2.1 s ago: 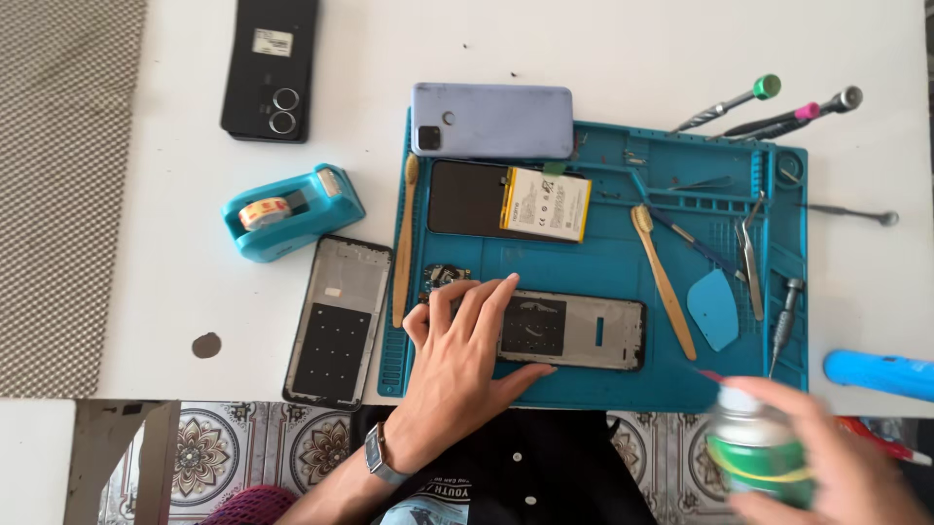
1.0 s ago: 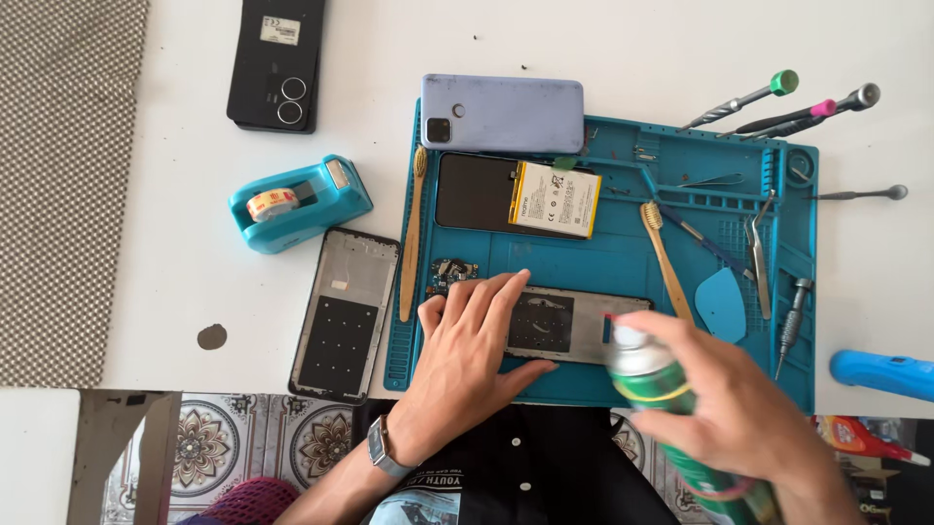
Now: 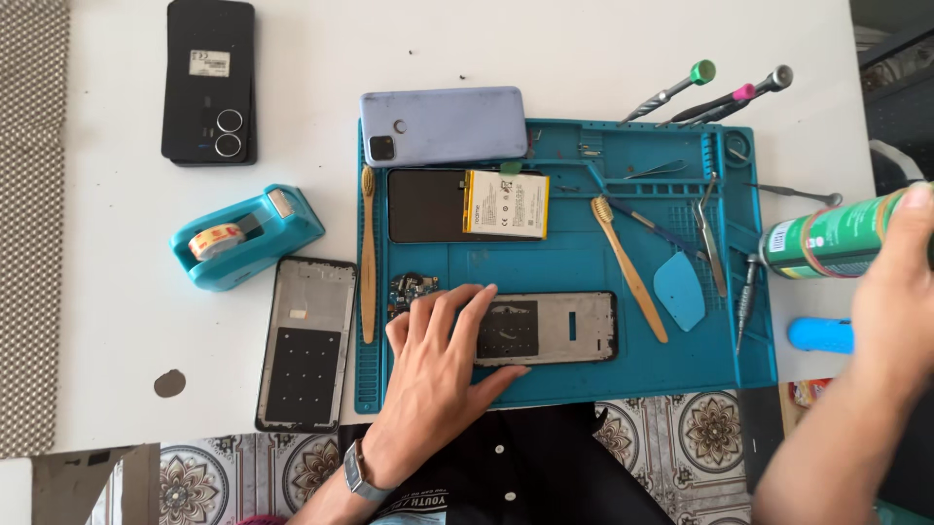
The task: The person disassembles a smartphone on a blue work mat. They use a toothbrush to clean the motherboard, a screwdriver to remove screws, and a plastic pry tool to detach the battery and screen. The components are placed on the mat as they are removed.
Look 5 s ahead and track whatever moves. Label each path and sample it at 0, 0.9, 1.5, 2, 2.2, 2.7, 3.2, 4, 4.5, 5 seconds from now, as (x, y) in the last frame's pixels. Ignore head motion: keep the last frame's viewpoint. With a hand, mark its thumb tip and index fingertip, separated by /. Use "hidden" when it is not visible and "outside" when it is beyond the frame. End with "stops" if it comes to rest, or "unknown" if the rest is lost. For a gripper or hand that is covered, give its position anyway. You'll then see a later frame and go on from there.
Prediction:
green aerosol spray can: (849, 238) (795, 235) (795, 235) (795, 235) (795, 235) (795, 235) (795, 235) (795, 235) (747, 318) (644, 370)
black and silver phone midframe: (530, 328) (460, 351) (458, 319) (450, 302) (453, 297) (437, 294) (503, 335) (491, 332) (477, 324) (462, 323)
bamboo toothbrush: (630, 270) (630, 270) (630, 270) (625, 271) (568, 307) (567, 304) (593, 316) (549, 323) (525, 322) (506, 313)
left hand: (520, 376)/(487, 288) (354, 333)/(439, 243) (343, 300)/(454, 227) (417, 296)/(455, 231) (435, 280)/(459, 235) (420, 272)/(439, 241) (515, 322)/(537, 282) (481, 319)/(544, 290) (468, 303)/(529, 281) (459, 317)/(509, 261)
right hand: (922, 209)/(924, 209) (795, 275)/(780, 252) (718, 255)/(737, 238) (621, 279)/(637, 272) (564, 317)/(570, 304) (564, 314)/(570, 305) (598, 307)/(593, 307) (609, 279)/(623, 239) (657, 335)/(715, 254) (601, 381)/(616, 269)

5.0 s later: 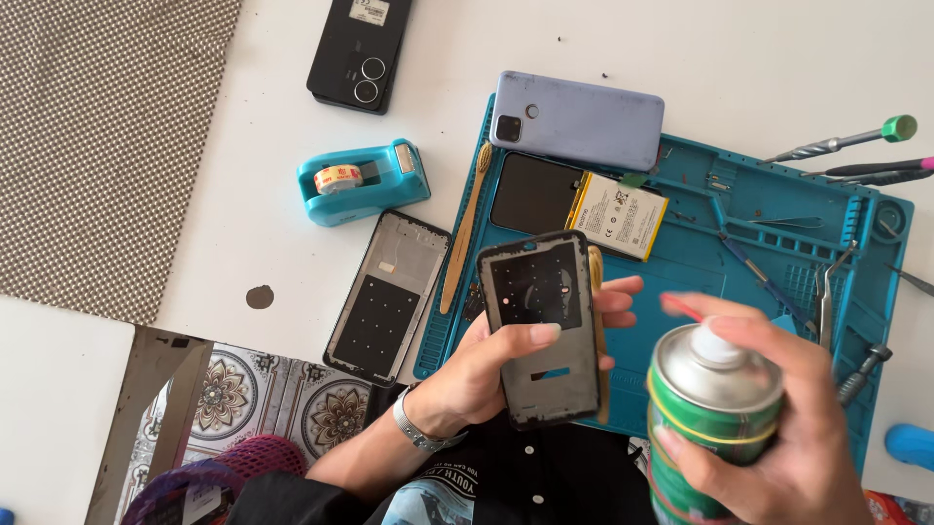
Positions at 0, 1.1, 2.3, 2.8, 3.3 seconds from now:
green aerosol spray can: (709, 435) (697, 492) (705, 478) (697, 444) (694, 445)
black and silver phone midframe: (541, 330) (568, 339) (572, 348) stops
bamboo toothbrush: (600, 335) (658, 386) (613, 351) (591, 351) (588, 355)
left hand: (546, 324)/(607, 281) (584, 307)/(561, 242) (637, 329)/(627, 335) (618, 331)/(595, 341) (611, 332)/(590, 344)
right hand: (669, 433)/(728, 324) (682, 523)/(656, 403) (675, 498)/(691, 387) (655, 434)/(689, 346) (650, 430)/(683, 345)

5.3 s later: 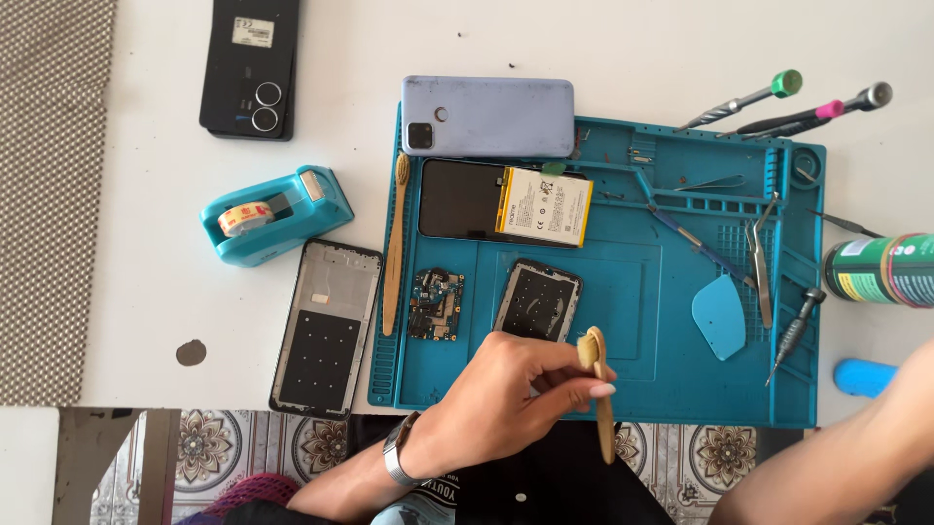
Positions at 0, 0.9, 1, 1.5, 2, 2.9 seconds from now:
bamboo toothbrush: (601, 395) (617, 309) (586, 296) (580, 294) (586, 296) (592, 301)
left hand: (604, 391)/(604, 384) (569, 382)/(543, 306) (569, 381)/(544, 306) (567, 375)/(543, 302) stops

